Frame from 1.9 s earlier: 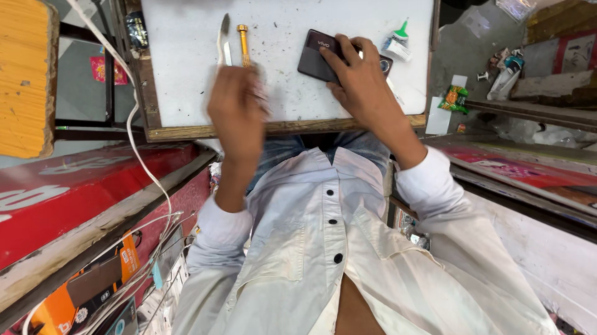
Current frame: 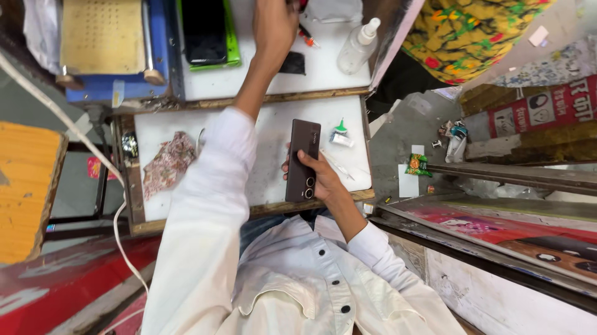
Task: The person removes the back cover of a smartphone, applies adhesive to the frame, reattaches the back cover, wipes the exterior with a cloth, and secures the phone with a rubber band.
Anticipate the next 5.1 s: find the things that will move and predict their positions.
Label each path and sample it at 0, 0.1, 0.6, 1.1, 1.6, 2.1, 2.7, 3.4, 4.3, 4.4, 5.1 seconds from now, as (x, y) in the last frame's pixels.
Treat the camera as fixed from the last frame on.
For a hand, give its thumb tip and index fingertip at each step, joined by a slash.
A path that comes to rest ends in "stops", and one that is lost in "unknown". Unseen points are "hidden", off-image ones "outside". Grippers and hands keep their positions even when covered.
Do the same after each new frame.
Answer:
dark maroon smartphone: (303, 160) (302, 160) (296, 175) (309, 194) (312, 215) (326, 217) (324, 211) (323, 205) (322, 191) (293, 197) (320, 180)
pink rubber band: hidden (296, 55) (277, 175) (245, 180) (299, 202) (323, 206) (324, 196) (323, 201) (319, 192) (296, 192) (318, 191)
left hand: outside (282, 44)/(280, 40) (270, 171)/(276, 172) (249, 190)/(244, 166) (303, 213)/(296, 186) (328, 278)/(314, 244) (308, 268)/(304, 238) (328, 264)/(316, 238) (328, 253)/(309, 244) (326, 251)/(321, 247) (313, 230)/(301, 232)
right hand: (299, 150)/(290, 146) (300, 149)/(292, 145) (293, 171)/(280, 164) (308, 196)/(298, 176) (292, 230)/(312, 168) (351, 215)/(299, 175) (352, 196)/(301, 174) (345, 182)/(299, 176) (322, 175)/(321, 174) (302, 189)/(307, 178) (330, 171)/(324, 168)

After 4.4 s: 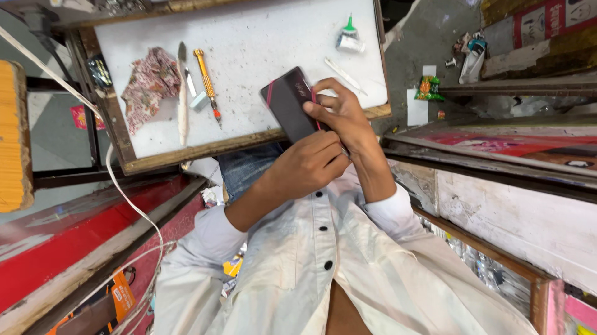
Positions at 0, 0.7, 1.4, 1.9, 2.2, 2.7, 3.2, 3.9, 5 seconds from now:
dark maroon smartphone: (300, 114) (331, 94) (325, 99) (330, 105) (352, 101) (368, 93) (349, 106) (327, 75) (307, 64)
pink rubber band: (304, 104) (329, 103) (325, 106) (332, 96) (352, 101) (367, 95) (350, 106) (327, 75) (307, 64)
left hand: (340, 167)/(335, 163) (326, 143)/(312, 146) (333, 150)/(316, 157) (355, 166)/(335, 156) (350, 159)/(335, 150) (347, 143)/(332, 136) (341, 148)/(333, 139) (255, 120)/(244, 136) (300, 102)/(291, 96)
right hand: (310, 103)/(315, 90) (342, 83)/(335, 79) (334, 81)/(323, 67) (357, 74)/(297, 73) (361, 89)/(318, 53) (388, 84)/(351, 43) (368, 91)/(328, 59) (332, 76)/(326, 46) (334, 48)/(288, 47)

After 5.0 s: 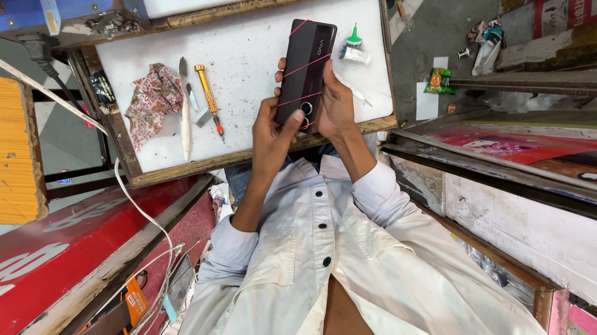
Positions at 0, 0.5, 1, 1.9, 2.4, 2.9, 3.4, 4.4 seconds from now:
dark maroon smartphone: (305, 74) (304, 75) (309, 74) (306, 89) (303, 89) (305, 89) (306, 92) (301, 92)
pink rubber band: (305, 74) (304, 76) (309, 78) (305, 93) (302, 93) (303, 94) (306, 98) (302, 95)
left hand: (298, 112)/(290, 105) (269, 102)/(297, 101) (288, 104)/(291, 104) (295, 103)/(296, 107) (296, 100)/(293, 107) (292, 94)/(296, 108) (299, 104)/(298, 94) (296, 105)/(296, 93)
right hand: (331, 59)/(286, 57) (305, 77)/(314, 53) (300, 96)/(306, 46) (314, 81)/(300, 49) (310, 86)/(300, 55) (311, 85)/(299, 54) (312, 86)/(294, 54) (305, 84)/(298, 55)

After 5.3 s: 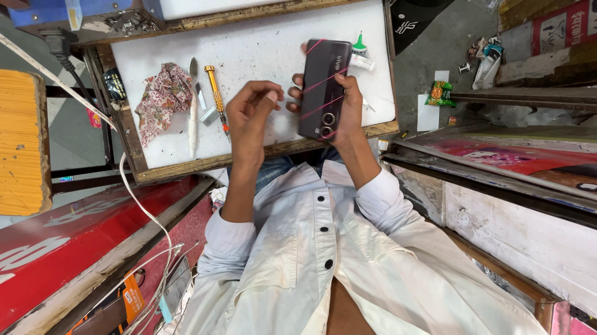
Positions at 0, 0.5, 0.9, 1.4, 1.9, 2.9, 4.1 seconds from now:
dark maroon smartphone: (324, 90) (321, 91) (305, 84) (312, 90) (311, 96) (305, 106) (313, 108)
pink rubber band: (324, 88) (321, 90) (305, 86) (312, 92) (312, 99) (305, 106) (313, 106)
left hand: (274, 92)/(279, 87) (279, 98)/(284, 96) (251, 82)/(266, 81) (209, 66)/(196, 74) (216, 58)/(205, 75) (222, 63)/(214, 64) (266, 96)/(275, 98)
right hand: (336, 76)/(307, 52) (353, 55)/(299, 72) (318, 78)/(306, 68) (321, 80)/(300, 80) (323, 73)/(288, 80) (308, 95)/(286, 89) (331, 68)/(294, 96)

